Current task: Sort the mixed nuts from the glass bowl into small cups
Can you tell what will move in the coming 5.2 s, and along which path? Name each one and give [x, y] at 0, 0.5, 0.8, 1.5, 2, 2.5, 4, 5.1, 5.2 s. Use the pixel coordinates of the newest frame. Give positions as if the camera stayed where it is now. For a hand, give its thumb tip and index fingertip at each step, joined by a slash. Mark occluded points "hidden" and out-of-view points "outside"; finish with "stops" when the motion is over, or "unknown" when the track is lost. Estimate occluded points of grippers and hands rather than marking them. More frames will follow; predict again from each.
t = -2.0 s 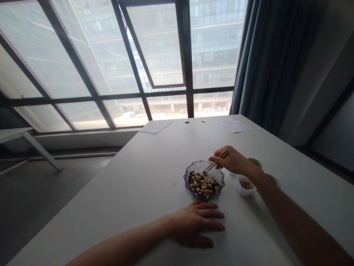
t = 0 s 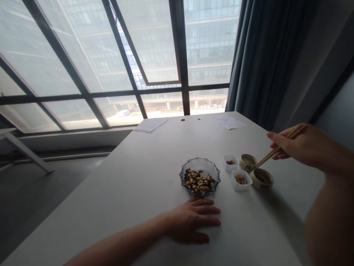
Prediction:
pair of wooden chopsticks: hidden [254, 141] [214, 158] [210, 157] [205, 160] [243, 140] [211, 156] [213, 155] [210, 158]

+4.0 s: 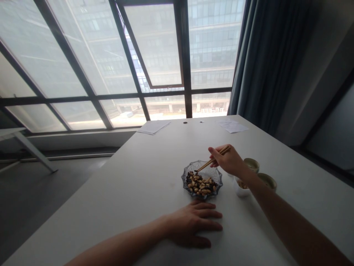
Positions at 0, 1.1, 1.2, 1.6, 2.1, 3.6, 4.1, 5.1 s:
pair of wooden chopsticks: [213, 159] [216, 158] [213, 161] [210, 164] [221, 154] [212, 164] [266, 155] [211, 163]
right hand: [204, 150]/[210, 160] [207, 154]/[212, 161] [204, 158]/[209, 165] [201, 160]/[209, 168] [211, 148]/[216, 156] [201, 158]/[209, 167] [247, 147]/[251, 154] [200, 156]/[209, 165]

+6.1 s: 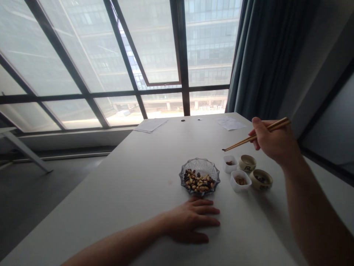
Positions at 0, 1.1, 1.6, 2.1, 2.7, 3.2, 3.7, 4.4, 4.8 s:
pair of wooden chopsticks: [257, 136] [210, 161] [210, 162] [210, 161] [210, 161] [227, 151] [274, 150] [267, 146] [214, 160]
right hand: [249, 119]/[249, 136] [200, 153]/[207, 164] [201, 154]/[209, 165] [202, 152]/[208, 164] [203, 150]/[208, 164] [219, 138]/[223, 153] [261, 136]/[267, 147] [251, 137]/[257, 147] [202, 153]/[209, 163]

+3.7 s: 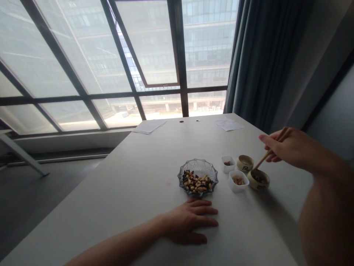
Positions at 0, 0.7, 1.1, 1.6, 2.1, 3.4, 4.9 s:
pair of wooden chopsticks: [270, 150] [263, 146] [212, 160] [211, 159] [213, 157] [208, 162] [207, 162]
right hand: [257, 137]/[263, 147] [248, 138]/[253, 147] [200, 154]/[207, 164] [200, 153]/[208, 162] [205, 147]/[210, 158] [198, 156]/[208, 165] [196, 157]/[204, 165]

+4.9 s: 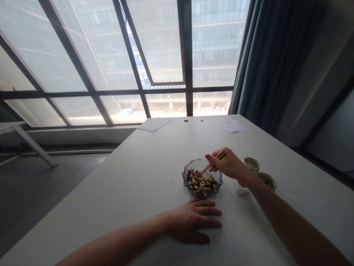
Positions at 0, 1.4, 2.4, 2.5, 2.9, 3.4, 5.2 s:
pair of wooden chopsticks: [213, 162] [273, 155] [213, 161] [212, 161] [212, 161] [242, 148] [211, 161]
right hand: [203, 156]/[210, 165] [253, 145]/[265, 152] [203, 156]/[209, 163] [202, 156]/[209, 163] [203, 154]/[209, 164] [231, 138]/[234, 149] [202, 157]/[209, 165]

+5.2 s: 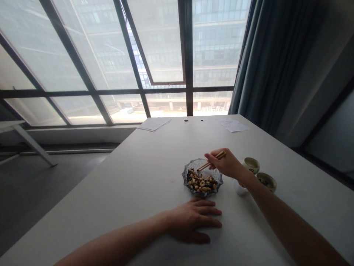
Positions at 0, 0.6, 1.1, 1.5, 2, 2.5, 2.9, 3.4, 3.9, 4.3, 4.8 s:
pair of wooden chopsticks: [212, 161] [252, 143] [211, 160] [208, 162] [233, 147] [253, 146] [246, 143] [210, 161] [211, 160] [210, 162] [213, 161]
small dark dried fruit piece: hidden hidden hidden [191, 171] [206, 156] [235, 161] hidden hidden hidden hidden hidden
right hand: [203, 157]/[210, 165] [243, 133]/[247, 142] [204, 156]/[209, 163] [201, 156]/[205, 164] [225, 137]/[227, 146] [241, 136]/[247, 144] [236, 133]/[239, 142] [201, 157]/[207, 164] [202, 156]/[208, 163] [203, 156]/[211, 165] [204, 153]/[212, 163]

